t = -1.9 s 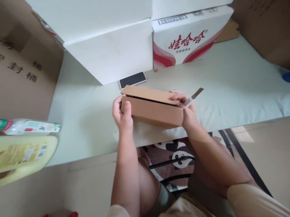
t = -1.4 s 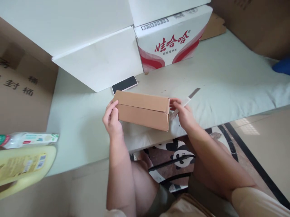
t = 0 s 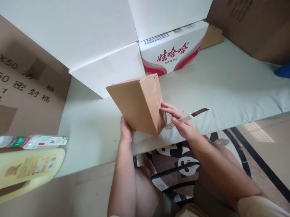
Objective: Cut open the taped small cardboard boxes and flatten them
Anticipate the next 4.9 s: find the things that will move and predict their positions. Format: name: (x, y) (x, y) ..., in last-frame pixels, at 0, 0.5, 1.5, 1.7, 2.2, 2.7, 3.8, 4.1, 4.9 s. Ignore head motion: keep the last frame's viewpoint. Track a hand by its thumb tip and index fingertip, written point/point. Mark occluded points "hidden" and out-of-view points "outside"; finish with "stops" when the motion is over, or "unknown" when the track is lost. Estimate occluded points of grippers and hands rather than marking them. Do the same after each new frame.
small brown cardboard box: (138, 104) (138, 105) (149, 104) (146, 104) (146, 102) (145, 104) (142, 111) stops
small white-handled knife: (187, 118) (187, 118) (181, 115) (177, 120) (178, 117) (176, 117) (178, 113) (175, 115) (172, 117)
left hand: (122, 112)/(133, 115) (120, 114)/(134, 115) (134, 115)/(135, 127) (133, 114)/(138, 120) (150, 125)/(142, 109) (142, 118)/(135, 108) (118, 117)/(126, 113) stops
right hand: (171, 119)/(161, 110) (172, 119)/(160, 114) (168, 113)/(162, 114) (163, 117)/(156, 116) (165, 117)/(158, 114) (164, 119)/(157, 116) (166, 112)/(161, 106) (163, 115)/(157, 109) (161, 118)/(155, 112)

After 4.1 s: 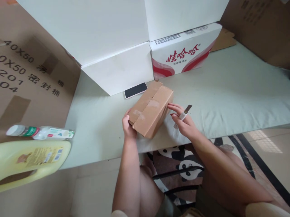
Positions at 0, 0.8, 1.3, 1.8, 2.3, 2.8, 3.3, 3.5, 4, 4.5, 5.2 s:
small white-handled knife: (183, 115) (180, 117) (181, 117) (179, 117) (179, 117) (177, 120) (178, 123) (179, 121) (180, 118) (173, 118) (171, 120)
left hand: (127, 114)/(133, 111) (126, 114)/(133, 111) (127, 115)/(133, 111) (126, 115)/(133, 111) (126, 115)/(133, 111) (128, 114)/(134, 111) (131, 114)/(136, 108) stops
right hand: (172, 115)/(165, 108) (168, 117)/(162, 112) (169, 117)/(163, 114) (167, 118)/(162, 117) (167, 118)/(163, 117) (166, 121)/(161, 110) (166, 124)/(158, 112) (166, 122)/(159, 112) (168, 120)/(162, 109) (166, 122)/(174, 127) (166, 122)/(173, 127)

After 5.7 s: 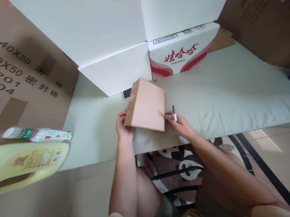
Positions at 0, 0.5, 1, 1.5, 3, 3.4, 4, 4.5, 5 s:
small brown cardboard box: (146, 105) (151, 106) (155, 104) (154, 105) (157, 105) (161, 104) (163, 101) (159, 103) (153, 103)
small white-handled knife: (174, 115) (177, 114) (183, 112) (181, 114) (187, 100) (184, 104) (179, 105) (179, 112) (171, 117)
left hand: (126, 115)/(125, 115) (131, 114)/(132, 109) (128, 117)/(138, 110) (140, 115)/(140, 117) (137, 118)/(138, 110) (140, 118)/(140, 109) (157, 116)/(154, 108) (172, 123)/(151, 109) (150, 122)/(136, 107)
right hand: (168, 118)/(165, 116) (170, 116)/(166, 112) (173, 113)/(171, 109) (171, 116)/(168, 108) (185, 107)/(181, 106) (180, 105)/(181, 111) (179, 111)/(173, 107) (177, 117)/(170, 110) (167, 123)/(159, 110)

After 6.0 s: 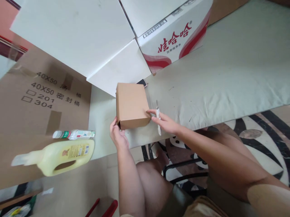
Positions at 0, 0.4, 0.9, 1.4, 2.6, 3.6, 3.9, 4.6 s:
small brown cardboard box: (133, 105) (139, 107) (142, 106) (144, 110) (135, 109) (127, 105) (135, 105) (145, 102)
small white-handled knife: (158, 115) (162, 111) (163, 100) (167, 101) (163, 105) (166, 111) (170, 115) hidden
left hand: (116, 124)/(117, 119) (123, 122)/(123, 121) (125, 120)/(127, 118) unknown
right hand: (151, 118)/(146, 112) (155, 116)/(153, 118) (159, 103)/(161, 104) (158, 113)/(163, 105) (165, 107)/(160, 110) (170, 114)/(164, 111) (167, 103)/(162, 97) (165, 105)/(158, 97)

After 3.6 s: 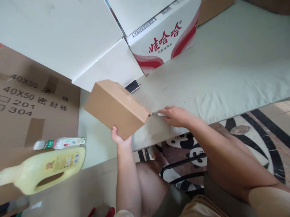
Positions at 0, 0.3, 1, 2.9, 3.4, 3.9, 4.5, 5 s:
small brown cardboard box: (118, 109) (127, 109) (137, 106) (138, 107) (141, 104) (140, 105) (142, 104) (134, 109)
small white-handled knife: (159, 113) (164, 118) hidden hidden hidden hidden hidden hidden
left hand: (114, 125)/(117, 116) (123, 124)/(126, 119) (118, 121)/(126, 117) unknown
right hand: (165, 117)/(158, 113) (160, 106)/(155, 100) (158, 108)/(151, 99) (161, 110)/(155, 104) (164, 103)/(158, 96) (159, 109)/(155, 94) (156, 112)/(155, 96) (155, 116)/(149, 108)

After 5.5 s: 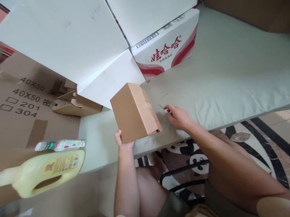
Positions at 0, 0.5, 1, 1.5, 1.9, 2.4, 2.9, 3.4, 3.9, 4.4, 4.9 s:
small brown cardboard box: (135, 112) (139, 113) (145, 115) (146, 116) (146, 115) (146, 116) (146, 115) (147, 116) (148, 116) (146, 116) (142, 119)
left hand: (119, 129)/(124, 124) (123, 129)/(125, 124) (129, 128)/(126, 116) (132, 128)/(129, 116) (132, 128)/(129, 116) (132, 128)/(130, 116) (132, 128)/(130, 116) (132, 127)/(130, 116) (132, 127)/(131, 117) (132, 127)/(130, 117) (127, 130)/(127, 121)
right hand: (168, 112)/(163, 110) (163, 113)/(160, 112) (162, 111)/(162, 113) (162, 112)/(161, 113) (162, 112)/(162, 112) (162, 112)/(164, 111) (162, 113)/(165, 111) (163, 112)/(166, 111) (163, 113)/(166, 112) (162, 113)/(166, 111) (162, 110)/(160, 110)

